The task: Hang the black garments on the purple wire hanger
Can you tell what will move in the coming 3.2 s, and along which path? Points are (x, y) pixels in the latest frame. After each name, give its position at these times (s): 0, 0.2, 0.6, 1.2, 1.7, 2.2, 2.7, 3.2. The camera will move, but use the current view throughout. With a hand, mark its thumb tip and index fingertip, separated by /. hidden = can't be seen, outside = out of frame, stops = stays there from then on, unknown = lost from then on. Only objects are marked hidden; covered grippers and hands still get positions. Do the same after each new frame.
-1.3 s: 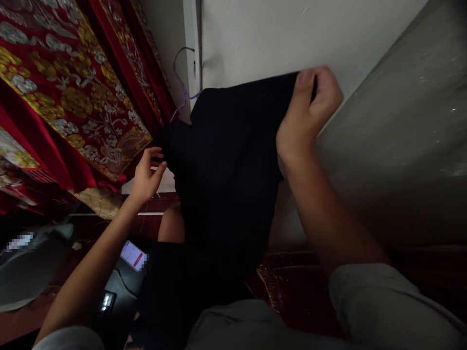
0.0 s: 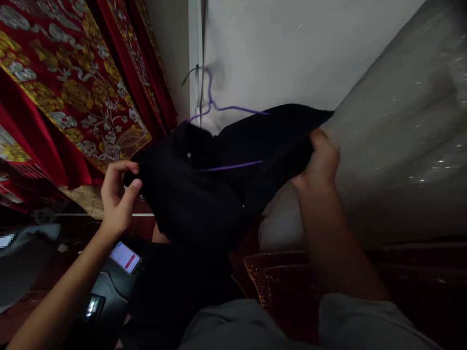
black zip-up garment: (212, 190) (209, 173) (200, 178) (212, 179) (215, 175) (222, 172) (200, 181) (199, 181)
purple wire hanger: (212, 109) (230, 84) (204, 108) (208, 110) stops
left hand: (140, 178)/(138, 168) (164, 201)/(163, 196) (203, 203)/(206, 190) (207, 211)/(217, 203) (219, 204)/(221, 204) (205, 135)/(202, 136) (211, 147)/(205, 151) (199, 151)/(195, 153)
right hand: (313, 120)/(292, 131) (330, 114)/(293, 121) (283, 144)/(269, 140) (207, 214)/(211, 215) (223, 212)/(227, 218) (236, 219)/(242, 221) (216, 146)/(215, 150) (208, 146)/(207, 144)

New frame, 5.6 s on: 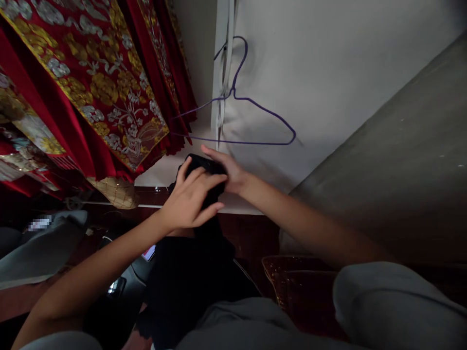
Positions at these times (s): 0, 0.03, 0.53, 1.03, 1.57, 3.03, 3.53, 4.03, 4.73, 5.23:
black zip-up garment: (208, 199) (208, 188) (227, 187) (226, 186) (222, 189) (240, 170) (224, 189) (196, 206) (218, 172) (227, 168)
purple wire hanger: (233, 102) (233, 102) (233, 102) (242, 95) (249, 89) (237, 91) (179, 122) (168, 176) (189, 94) (225, 80)
left hand: (223, 202)/(226, 179) (217, 196)/(218, 170) (210, 204)/(203, 201) (193, 185)/(192, 187) (181, 172)/(176, 173) (188, 120)/(194, 108) (192, 130)/(198, 129) (167, 197)/(172, 190) (167, 185)/(171, 178) (214, 182)/(202, 170)
right hand: (197, 144)/(194, 170) (198, 144)/(195, 170) (225, 142)/(218, 134) unknown

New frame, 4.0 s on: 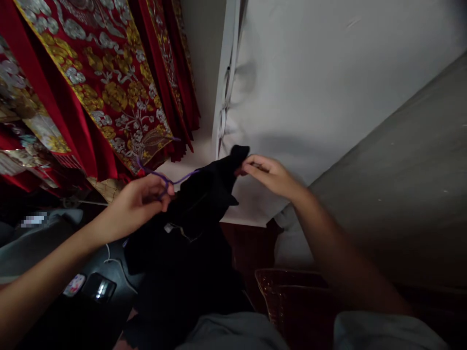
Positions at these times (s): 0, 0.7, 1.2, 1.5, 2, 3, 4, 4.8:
black zip-up garment: (193, 214) (217, 182) (226, 178) (229, 184) (202, 173) (212, 179) (213, 182) (206, 173)
purple wire hanger: (169, 183) (195, 107) (230, 98) (230, 98) (226, 110) stops
left hand: (167, 203)/(172, 196) (168, 192)/(173, 186) (212, 191)/(202, 179) (208, 176)/(204, 181) (209, 214)/(201, 209) (211, 223)/(218, 208) (213, 233)/(216, 237) (229, 214)/(232, 208)
right hand: (240, 166)/(240, 168) (291, 102)/(276, 116) (319, 125)/(293, 139) (319, 126)/(297, 134) (211, 217)/(222, 203) (206, 236)/(210, 251) (217, 227)/(216, 237) (239, 116)/(235, 137)

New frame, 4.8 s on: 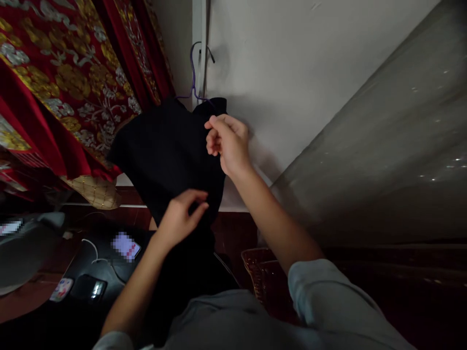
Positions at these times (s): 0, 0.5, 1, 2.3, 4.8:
black zip-up garment: (182, 165) (189, 170) (209, 203) (198, 189) (200, 184)
left hand: (208, 204)/(211, 198) (175, 105)/(179, 109) unknown
right hand: (208, 105)/(208, 126) (196, 147)/(200, 158) (198, 186)/(201, 189) (205, 138)/(207, 143) (237, 134)/(234, 140)

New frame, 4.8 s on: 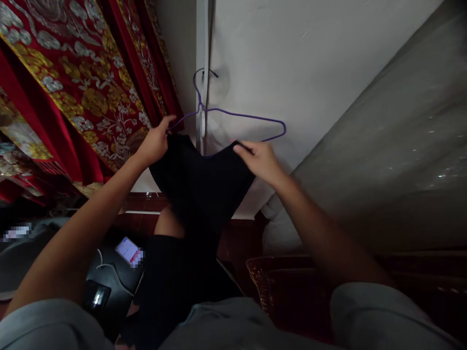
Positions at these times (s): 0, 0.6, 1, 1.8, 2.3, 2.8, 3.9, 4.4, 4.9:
black zip-up garment: (204, 190) (223, 180) (216, 181) (200, 191) (200, 203) (195, 180) (189, 181) (190, 182) (197, 184)
purple wire hanger: (202, 112) (199, 109) (196, 107) (159, 133) (189, 177) (234, 91) (210, 112) stops
left hand: (166, 138)/(177, 127) (168, 137)/(166, 133) (161, 131)/(167, 130) (154, 137)/(161, 139) (209, 170)/(221, 165) (143, 160)/(161, 172) (181, 227)/(174, 217) unknown

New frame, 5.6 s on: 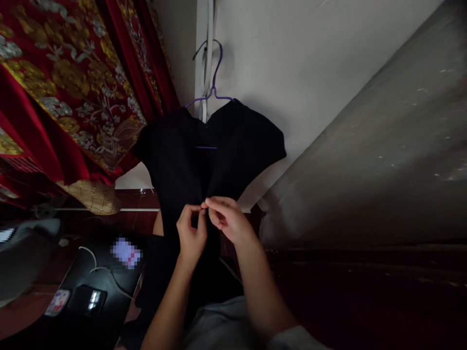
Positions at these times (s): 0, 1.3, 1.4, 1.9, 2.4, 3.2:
black zip-up garment: (204, 170) (200, 188) (202, 197) (200, 219) (209, 192) (208, 190)
purple wire hanger: (214, 96) (214, 96) (214, 96) (214, 96) (214, 96) (232, 86)
left hand: (206, 210)/(207, 211) (143, 144)/(146, 157) (160, 163)/(158, 173) (197, 169)/(206, 166) (176, 187)/(166, 198) (160, 145)/(165, 149)
right hand: (203, 198)/(201, 207) (202, 182)/(209, 188) (202, 185)/(208, 190) (197, 195)/(196, 197) (217, 142)/(214, 139) (244, 141)/(259, 150)

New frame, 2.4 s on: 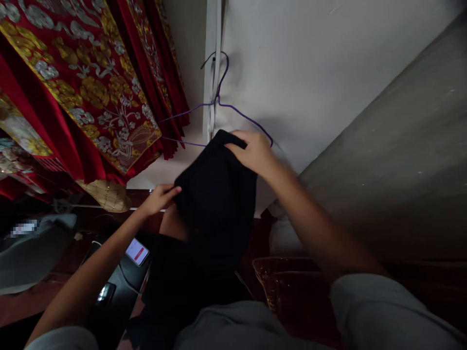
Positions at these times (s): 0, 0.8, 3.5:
black zip-up garment: (215, 194) (214, 193) (234, 173)
purple wire hanger: (217, 105) (239, 94) (232, 75)
left hand: (183, 188)/(173, 199) (170, 148)/(174, 152) (201, 131)/(201, 124)
right hand: (224, 146)/(221, 143) (252, 146)/(266, 155) (281, 141)/(273, 136)

